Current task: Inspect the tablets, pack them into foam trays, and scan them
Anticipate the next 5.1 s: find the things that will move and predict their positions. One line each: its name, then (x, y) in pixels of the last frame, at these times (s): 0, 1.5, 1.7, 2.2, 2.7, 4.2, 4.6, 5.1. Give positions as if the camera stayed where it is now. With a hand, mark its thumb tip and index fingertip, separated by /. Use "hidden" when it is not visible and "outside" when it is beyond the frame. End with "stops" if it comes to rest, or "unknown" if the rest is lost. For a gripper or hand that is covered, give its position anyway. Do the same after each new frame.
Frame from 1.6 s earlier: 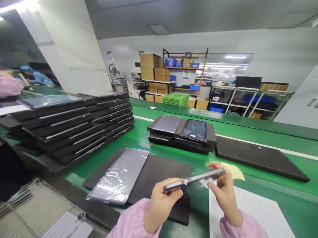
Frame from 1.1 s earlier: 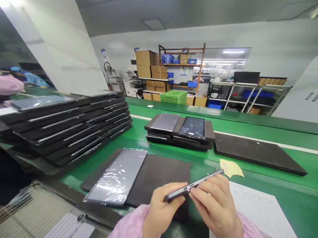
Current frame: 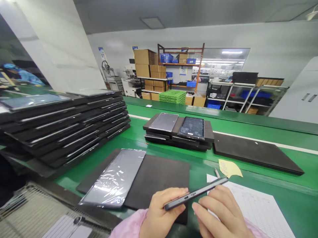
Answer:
dark gray tablet: (196, 194) (195, 196) (197, 197) (196, 196) (197, 198) (199, 201) (179, 192) (159, 184)
left hand: (186, 204)/(190, 193) (187, 206)/(191, 195) (188, 207)/(192, 196) (187, 207)/(192, 196) (188, 208)/(192, 198) (187, 212)/(189, 200) unknown
right hand: (204, 209)/(195, 208) (201, 220)/(189, 212) (203, 217)/(190, 211) (206, 218)/(193, 211) (206, 222)/(191, 215) (251, 192)/(248, 188) (226, 167)/(223, 170) (186, 168)/(186, 169)

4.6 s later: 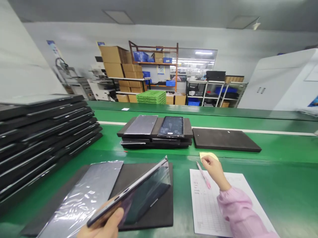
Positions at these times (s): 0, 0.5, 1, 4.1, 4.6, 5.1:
dark gray tablet: (155, 198) (134, 195) (134, 195) (153, 224) (154, 224) (151, 221)
right hand: (204, 159)/(202, 162) (169, 168)/(169, 169) (179, 168)/(176, 171) unknown

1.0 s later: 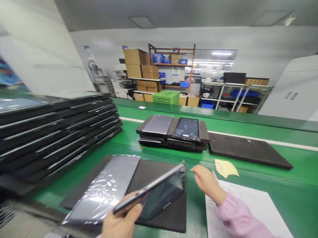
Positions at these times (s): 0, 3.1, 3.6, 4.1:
dark gray tablet: (155, 193) (179, 230) (180, 230) (177, 226)
left hand: (141, 201)/(141, 196) outside/(170, 231) outside/(169, 234) outside/(167, 225)

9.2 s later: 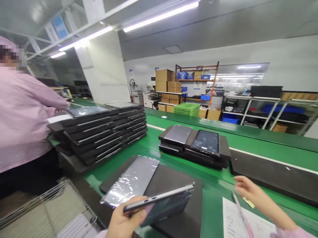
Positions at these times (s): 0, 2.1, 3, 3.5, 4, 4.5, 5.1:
dark gray tablet: (163, 203) (188, 215) (189, 205) (189, 211) (183, 196) (184, 195) (186, 203)
left hand: (143, 212)/(141, 203) (183, 184)/(192, 193) unknown
right hand: (237, 189)/(232, 182) (189, 191)/(187, 172) outside/(187, 196) (198, 225)/(188, 208) (214, 192)/(212, 196) (216, 194)/(213, 199) (217, 206)/(217, 211)

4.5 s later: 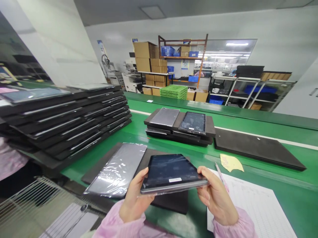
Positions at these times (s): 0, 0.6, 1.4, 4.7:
dark gray tablet: (171, 173) (173, 180) (169, 179) hidden
gray tablet in plastic film: (118, 169) (118, 169) (118, 169) (136, 153)
left hand: (152, 169)/(150, 172) (151, 175)/(156, 171) (168, 189)/(168, 175) (110, 161)/(112, 151)
right hand: (201, 168)/(199, 172) (202, 178)/(202, 182) (186, 179)/(181, 172) (181, 166)/(182, 151)

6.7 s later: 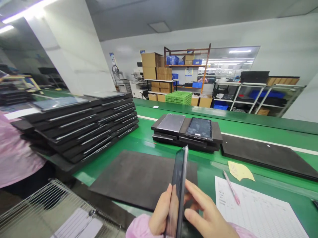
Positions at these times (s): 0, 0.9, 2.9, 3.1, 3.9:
gray tablet in plastic film: (178, 193) (181, 176) (208, 181) (193, 189) (177, 187)
right hand: (186, 209)/(181, 179) (201, 160)/(198, 158) unknown

